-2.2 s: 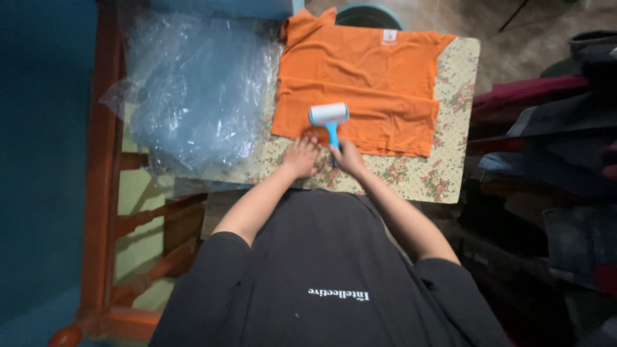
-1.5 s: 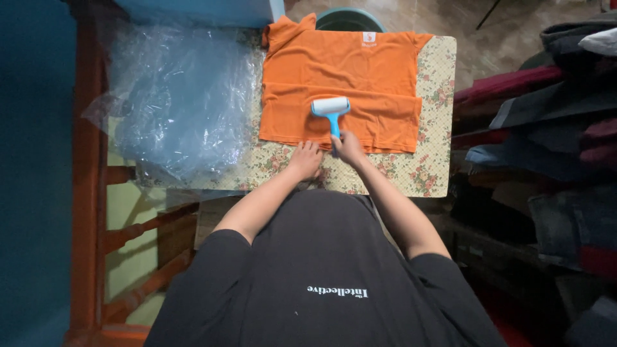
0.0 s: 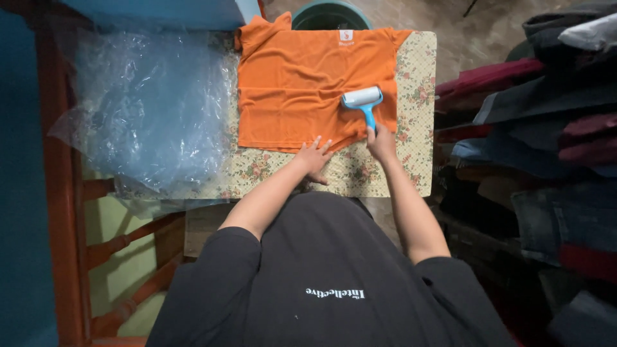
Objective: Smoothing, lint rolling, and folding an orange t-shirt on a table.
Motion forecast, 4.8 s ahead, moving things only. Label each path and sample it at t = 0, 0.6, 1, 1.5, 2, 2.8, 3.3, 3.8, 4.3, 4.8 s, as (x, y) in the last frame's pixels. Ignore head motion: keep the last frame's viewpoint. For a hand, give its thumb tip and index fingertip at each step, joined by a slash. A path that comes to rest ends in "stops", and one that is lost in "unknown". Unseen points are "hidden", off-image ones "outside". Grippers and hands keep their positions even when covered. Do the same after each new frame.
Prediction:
orange t-shirt: (318, 87) (318, 89) (318, 91) (318, 92) (321, 99) (322, 111) stops
blue and white lint roller: (365, 107) (384, 116) (395, 104) (389, 117) (392, 153) (385, 127) (384, 134) (384, 145) (383, 168) (421, 138)
left hand: (326, 184)/(332, 154) (323, 184)/(325, 163) (278, 148)/(274, 141) (264, 156)/(255, 146) (258, 157)/(256, 146) (256, 159)/(247, 155) (252, 164)/(248, 166) (251, 172)/(247, 170) (245, 192)/(241, 193) (257, 176)/(253, 166)
right hand: (367, 128)/(368, 132) (385, 133)/(384, 137) (393, 122)/(393, 125) (380, 136)/(382, 138) (384, 170)/(387, 169) (385, 145)/(387, 143) (384, 152)/(385, 153) (382, 164)/(381, 166) (387, 187)/(387, 191) (414, 153)/(412, 158)

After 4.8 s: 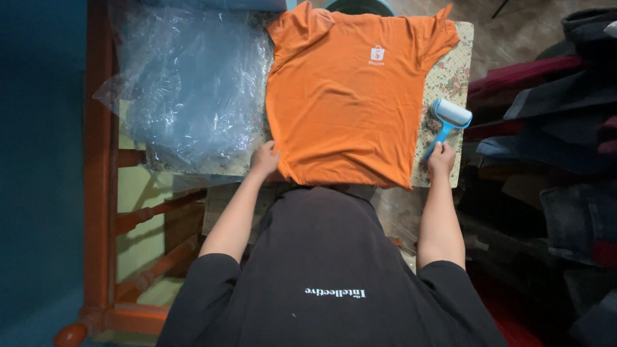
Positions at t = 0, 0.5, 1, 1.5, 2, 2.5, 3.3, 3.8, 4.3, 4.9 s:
orange t-shirt: (349, 94) (358, 94) (365, 95) (365, 92) (366, 93) (370, 89) (370, 90) (370, 90) (367, 91) (367, 96)
left hand: (281, 153)/(278, 145) (311, 160)/(309, 154) (304, 172)/(300, 167) (320, 131)/(316, 135) (310, 68)/(309, 69) (327, 17)/(324, 18) (317, 137)/(311, 132) (313, 149)/(310, 142) (314, 153)/(312, 150) (316, 170)/(313, 168)
right hand: (439, 142)/(436, 147) (309, 134)/(304, 126) (332, 130)/(333, 120) (339, 139)/(337, 131) (320, 145)/(320, 141) (326, 137)/(331, 137) (342, 148)/(346, 152) (344, 163)/(347, 161) (343, 178)/(354, 173) (343, 156)/(344, 156)

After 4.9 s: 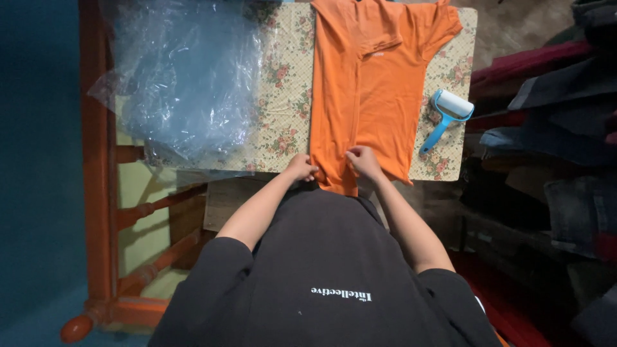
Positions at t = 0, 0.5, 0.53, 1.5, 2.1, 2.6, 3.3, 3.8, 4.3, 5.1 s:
orange t-shirt: (368, 89) (366, 87) (365, 88) (356, 87) (352, 83) (352, 84) (356, 80) (358, 79) (355, 74) (358, 68)
left hand: (317, 167)/(314, 164) (310, 179)/(306, 177) (310, 181)/(306, 179) (297, 169)/(293, 163) (314, 120)/(303, 115) (315, 93)/(309, 78) (319, 86)/(312, 68) (321, 82)/(315, 64) (314, 38)/(308, 21) (304, 9)/(312, 3)
right hand: (344, 152)/(346, 152) (350, 153)/(351, 149) (350, 154)/(351, 151) (340, 176)/(339, 175) (364, 90)/(365, 79) (366, 69)/(369, 59) (383, 57)/(384, 43) (390, 57)/(396, 53) (384, 47)/(384, 39) (379, 45)/(380, 44)

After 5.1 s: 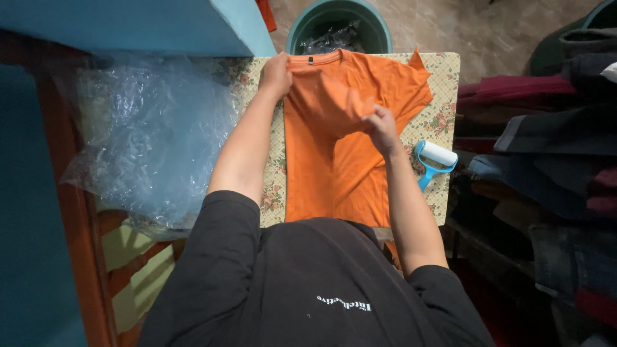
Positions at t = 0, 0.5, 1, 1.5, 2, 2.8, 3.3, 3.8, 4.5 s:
blue and white lint roller: (433, 167) (433, 167) (433, 167) (433, 167) (433, 167) (433, 167) (433, 167) (433, 167) (428, 151)
left hand: (282, 72)/(290, 64) (307, 114)/(307, 87) (307, 164)/(304, 141) (307, 166)/(305, 142) (307, 166)/(304, 143) (307, 164)/(304, 143) (307, 166)/(304, 143) (306, 172)/(304, 146) (302, 181)/(294, 153)
right hand: (362, 118)/(362, 117) (379, 110)/(386, 104) (388, 93)/(391, 95) (374, 102)/(384, 101) (370, 116)/(375, 115) (366, 120)/(371, 118) (366, 138)/(377, 126) (376, 119)/(394, 100) (412, 164)/(424, 160)

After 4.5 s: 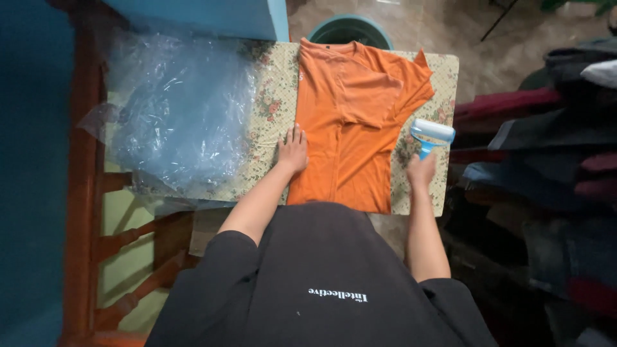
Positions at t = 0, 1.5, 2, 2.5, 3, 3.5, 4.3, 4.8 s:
blue and white lint roller: (428, 143) (347, 97) (354, 93) (385, 78) (337, 100) (393, 74) (426, 130) (426, 130)
right hand: (413, 154)/(424, 151) (339, 114)/(345, 114) (346, 111)/(352, 112) (375, 92)/(383, 94) (329, 118)/(338, 115) (383, 90)/(392, 89) (395, 82)/(398, 68) (356, 98)/(355, 101)

